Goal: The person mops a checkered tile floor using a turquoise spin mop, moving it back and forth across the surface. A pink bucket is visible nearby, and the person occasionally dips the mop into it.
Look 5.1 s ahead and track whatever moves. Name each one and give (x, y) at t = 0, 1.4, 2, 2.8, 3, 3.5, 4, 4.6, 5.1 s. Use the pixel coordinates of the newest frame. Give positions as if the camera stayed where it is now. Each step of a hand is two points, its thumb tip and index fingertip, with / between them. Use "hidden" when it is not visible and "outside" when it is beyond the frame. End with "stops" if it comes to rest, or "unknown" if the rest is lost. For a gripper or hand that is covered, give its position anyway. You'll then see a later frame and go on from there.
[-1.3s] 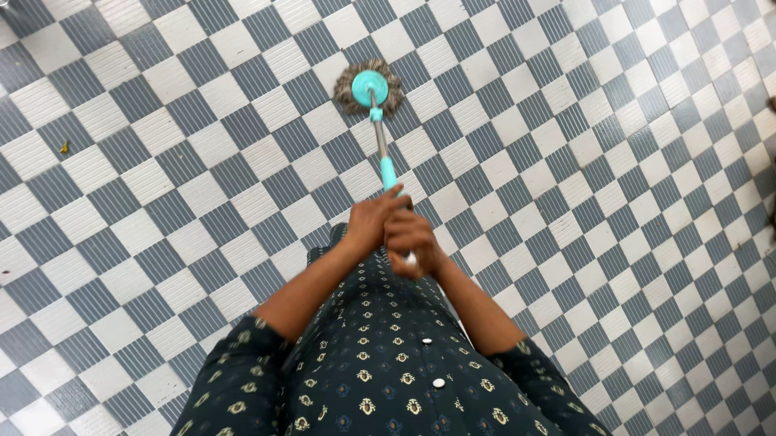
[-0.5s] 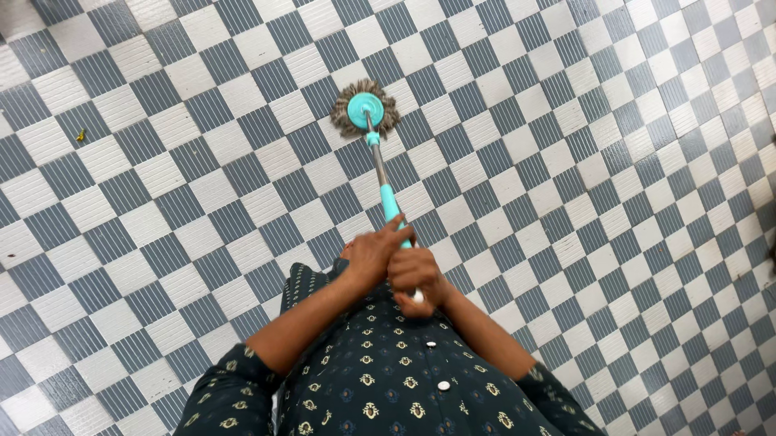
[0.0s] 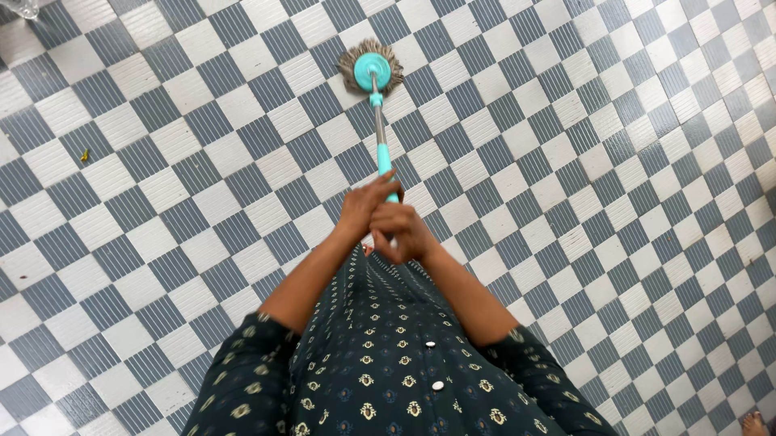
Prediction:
turquoise spin mop: (381, 137) (469, 158) (468, 216) (495, 226) (493, 245) (530, 228) (502, 280) (530, 308) (558, 316)
left hand: (390, 199)/(395, 198) (450, 219)/(455, 217) (425, 285)/(433, 280) (440, 281)/(448, 281) (438, 300)/(446, 299) (476, 266)/(483, 267) (434, 315)/(445, 319) (459, 348)/(486, 348) (489, 341)/(508, 344)
right hand: (377, 234)/(385, 236) (437, 232)/(438, 238) (407, 311)/(409, 309) (427, 293)/(426, 297) (423, 319)/(428, 319) (470, 272)/(466, 274) (431, 339)/(435, 340) (454, 361)/(453, 366) (504, 354)/(498, 358)

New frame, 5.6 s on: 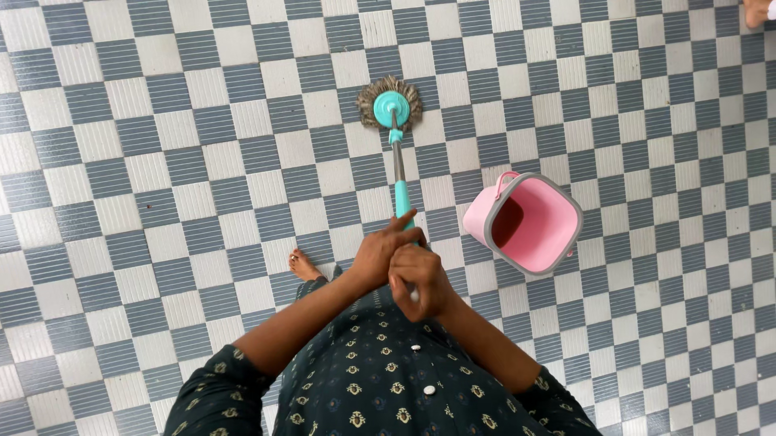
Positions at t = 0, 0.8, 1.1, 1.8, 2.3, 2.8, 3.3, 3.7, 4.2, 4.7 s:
turquoise spin mop: (400, 174) (438, 160) (456, 151) (479, 173) (482, 120) (420, 157) (383, 142) (348, 200) (307, 177) (275, 235)
left hand: (411, 253)/(415, 243) (436, 239)/(442, 229) (450, 226)/(458, 217) (466, 248)/(477, 235) (466, 185)/(478, 174) (446, 235)/(448, 219) (404, 207)/(415, 190) (403, 261)/(401, 249) (355, 227)/(357, 215) (348, 270)/(344, 260)
right hand: (397, 281)/(399, 284) (429, 257)/(430, 261) (452, 242)/(455, 250) (465, 270)/(467, 272) (461, 199)/(466, 203) (454, 271)/(453, 264) (410, 242)/(412, 237) (415, 313)/(414, 306) (351, 272)/(353, 268) (350, 327)/(353, 318)

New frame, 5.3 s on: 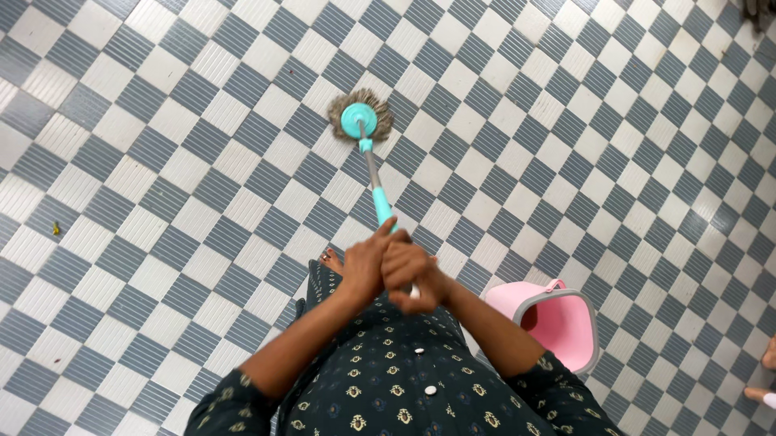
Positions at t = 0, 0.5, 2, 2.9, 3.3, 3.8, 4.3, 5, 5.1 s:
turquoise spin mop: (375, 180) (341, 147) (290, 214) (266, 213) (232, 160) (244, 219) (188, 166) (191, 155) (194, 145)
left hand: (398, 257)/(403, 243) (367, 213)/(369, 207) (354, 263)/(356, 249) (345, 253)/(344, 242) (303, 200)/(301, 190) (327, 243)/(327, 233) (267, 196)/(270, 188) (260, 188)/(263, 177) (259, 180)/(266, 177)
right hand: (398, 301)/(402, 293) (350, 245)/(353, 243) (349, 315)/(358, 308) (337, 311)/(342, 300) (289, 239)/(294, 234) (339, 287)/(342, 281) (255, 227)/(263, 225) (230, 221)/(242, 224) (230, 217)/(238, 219)

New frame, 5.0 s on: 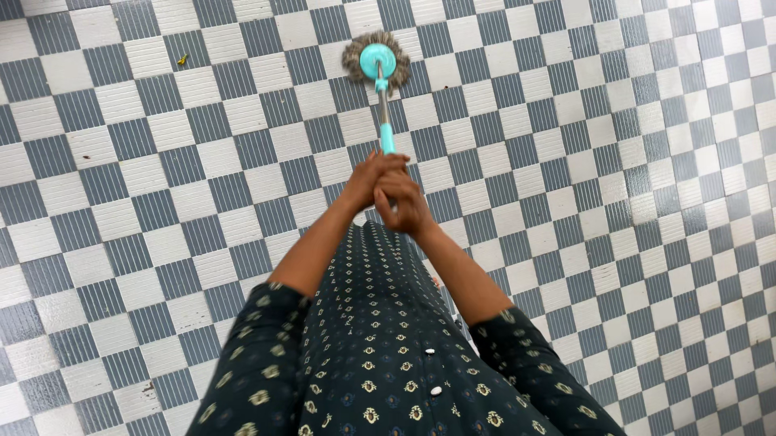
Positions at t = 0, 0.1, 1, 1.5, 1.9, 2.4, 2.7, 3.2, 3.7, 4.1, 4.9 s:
turquoise spin mop: (384, 117) (390, 112) (438, 115) (453, 168) (468, 140) (485, 180) (503, 158) (526, 181) (551, 151) (548, 165) (532, 162)
left hand: (397, 176)/(407, 170) (400, 169)/(406, 171) (440, 179)/(448, 174) (447, 233)/(456, 228) (454, 204)/(460, 203) (462, 241)/(469, 239) (474, 222)/(479, 221) (499, 250)/(507, 247) (526, 216)/(538, 212) (537, 234)/(546, 227) (523, 239)/(534, 233)
right hand: (378, 192)/(382, 200) (378, 188)/(380, 192) (429, 189)/(429, 195) (436, 251)/(440, 261) (439, 214)/(438, 220) (452, 252)/(453, 262) (463, 227)/(462, 235) (505, 273)/(511, 276) (537, 235)/(538, 239) (553, 262)/(552, 261) (538, 256)/(545, 247)

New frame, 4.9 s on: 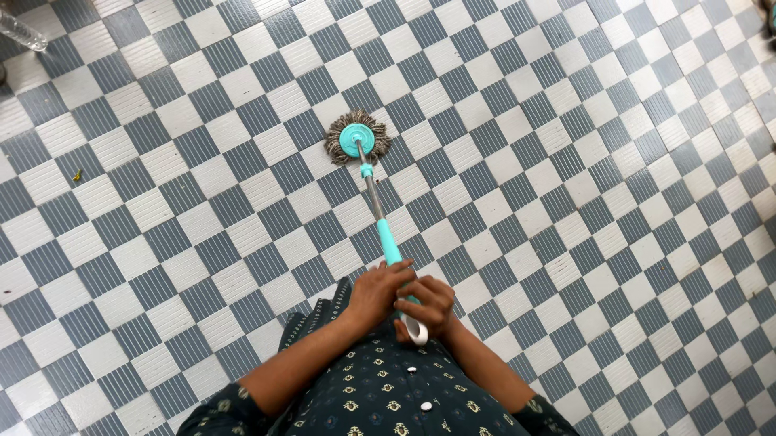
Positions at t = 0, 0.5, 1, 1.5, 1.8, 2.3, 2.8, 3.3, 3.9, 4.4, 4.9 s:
turquoise spin mop: (378, 212) (353, 136) (329, 200) (293, 149) (277, 209) (235, 127) (231, 213) (188, 144) (197, 213) (161, 196) (150, 209)
left hand: (400, 288)/(408, 279) (378, 187)/(384, 182) (369, 267)/(374, 254) (334, 202)/(338, 196) (328, 272)/(333, 259) (278, 158)/(282, 154) (292, 262)/(295, 252) (238, 175)/(245, 169) (263, 256)/(267, 245) (230, 223)/(236, 220) (221, 231)/(224, 222)
right hand: (393, 315)/(400, 303) (366, 211)/(369, 199) (355, 293)/(356, 282) (312, 232)/(313, 220) (306, 309)/(309, 293) (259, 205)/(257, 191) (268, 301)/(273, 286) (221, 221)/(216, 203) (249, 291)/(249, 278) (214, 266)/(211, 252) (204, 268)/(206, 258)

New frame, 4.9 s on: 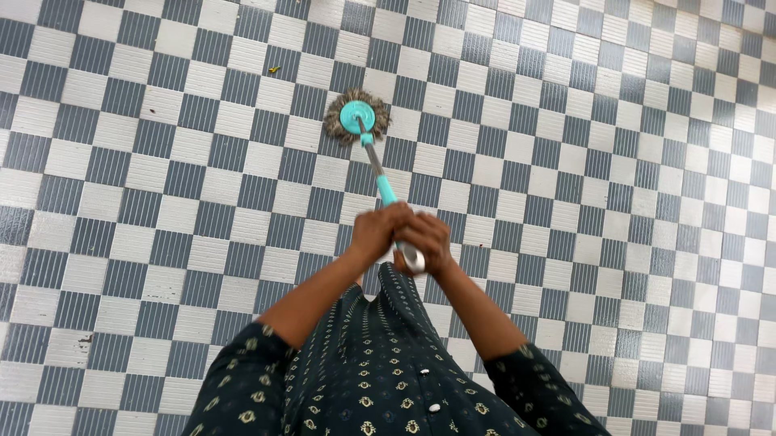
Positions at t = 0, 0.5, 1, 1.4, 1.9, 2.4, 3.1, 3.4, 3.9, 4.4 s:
turquoise spin mop: (378, 170) (367, 165) (344, 161) (340, 156) (319, 178) (322, 186) (339, 208) (339, 240) (309, 265) (278, 264)
left hand: (402, 219)/(410, 214) (397, 216)/(401, 218) (374, 209)/(380, 203) (376, 211)/(378, 208) (360, 225)/(365, 219) (359, 245)/(363, 238) (363, 246)/(369, 244) (364, 294)/(372, 291) (338, 315)/(346, 309) (302, 331)/(309, 324)
right hand: (392, 246)/(396, 238) (389, 253)/(391, 242) (366, 239)/(368, 230) (368, 244)/(369, 233) (350, 256)/(353, 247) (354, 279)/(351, 266) (356, 286)/(358, 271) (359, 334)/(363, 318) (323, 360)/(328, 352) (273, 376)/(279, 360)

